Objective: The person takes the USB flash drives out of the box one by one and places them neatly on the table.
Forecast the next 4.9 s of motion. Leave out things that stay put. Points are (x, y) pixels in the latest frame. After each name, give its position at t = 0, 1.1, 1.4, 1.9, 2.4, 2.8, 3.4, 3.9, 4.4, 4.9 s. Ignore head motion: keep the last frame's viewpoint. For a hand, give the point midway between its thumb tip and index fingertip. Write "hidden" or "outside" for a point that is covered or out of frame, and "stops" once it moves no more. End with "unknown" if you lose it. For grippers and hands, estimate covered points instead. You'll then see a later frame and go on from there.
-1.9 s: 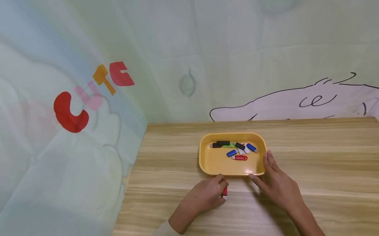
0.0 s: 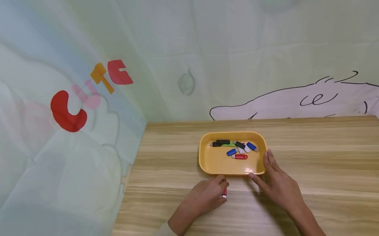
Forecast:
black USB drive with silver plug: (216, 144) (216, 144) (216, 144) (216, 144) (216, 144) (216, 144) (216, 144) (219, 146) (221, 150) (223, 153)
left hand: (219, 192) (213, 158) (210, 152) (208, 149) (209, 147) (210, 147) (211, 147) (210, 148) (210, 152) (215, 155)

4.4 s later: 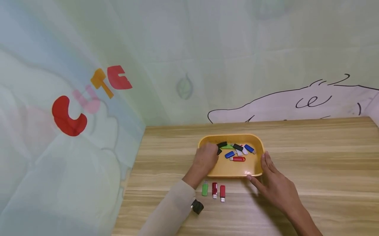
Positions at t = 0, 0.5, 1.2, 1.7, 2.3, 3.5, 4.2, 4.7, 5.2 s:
black USB drive with silver plug: (219, 152) (221, 155) (220, 156) (220, 157) (221, 157) (221, 158) (222, 161) (221, 164) (221, 169)
left hand: (209, 154) (214, 157) (214, 157) (214, 157) (214, 157) (215, 158) (217, 162) (216, 165) (216, 169)

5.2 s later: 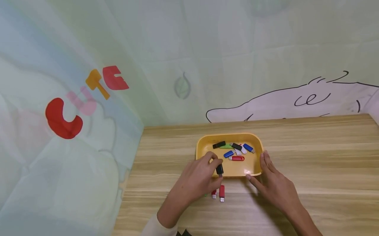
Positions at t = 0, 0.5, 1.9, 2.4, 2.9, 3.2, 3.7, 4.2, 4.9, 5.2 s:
black USB drive with silver plug: (220, 170) (222, 178) (229, 193) stops
left hand: (215, 170) (218, 178) (224, 193) stops

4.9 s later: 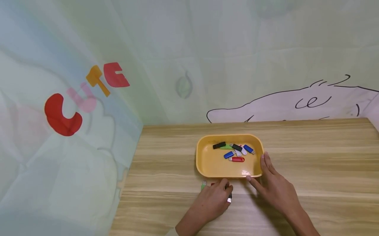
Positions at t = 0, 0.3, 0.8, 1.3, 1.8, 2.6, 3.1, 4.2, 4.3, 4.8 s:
left hand: (222, 193) (222, 193) (223, 193) (226, 191) (223, 177) (216, 157) (213, 151) (212, 147) stops

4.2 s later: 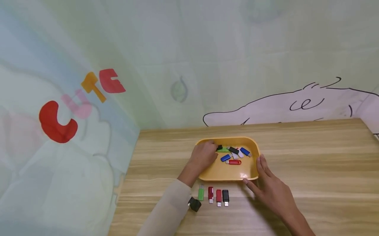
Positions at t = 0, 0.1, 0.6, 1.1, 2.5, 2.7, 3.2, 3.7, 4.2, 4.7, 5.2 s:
long black USB flash drive: (219, 147) (218, 148) (218, 149) (217, 152) (216, 157) (215, 157) (213, 158) (214, 157) (215, 159) (217, 161) (218, 164)
left hand: (209, 150) (209, 150) (207, 151) (211, 155) (213, 156) (211, 156) (209, 158) (209, 157) (210, 159) (212, 162) (212, 165)

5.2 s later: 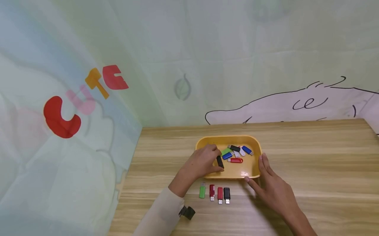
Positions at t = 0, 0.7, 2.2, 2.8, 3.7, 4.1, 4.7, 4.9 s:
long black USB flash drive: (220, 162) (224, 166) (235, 184) (238, 195) (237, 199) stops
left hand: (214, 163) (217, 166) (229, 184) (232, 194) (229, 199) stops

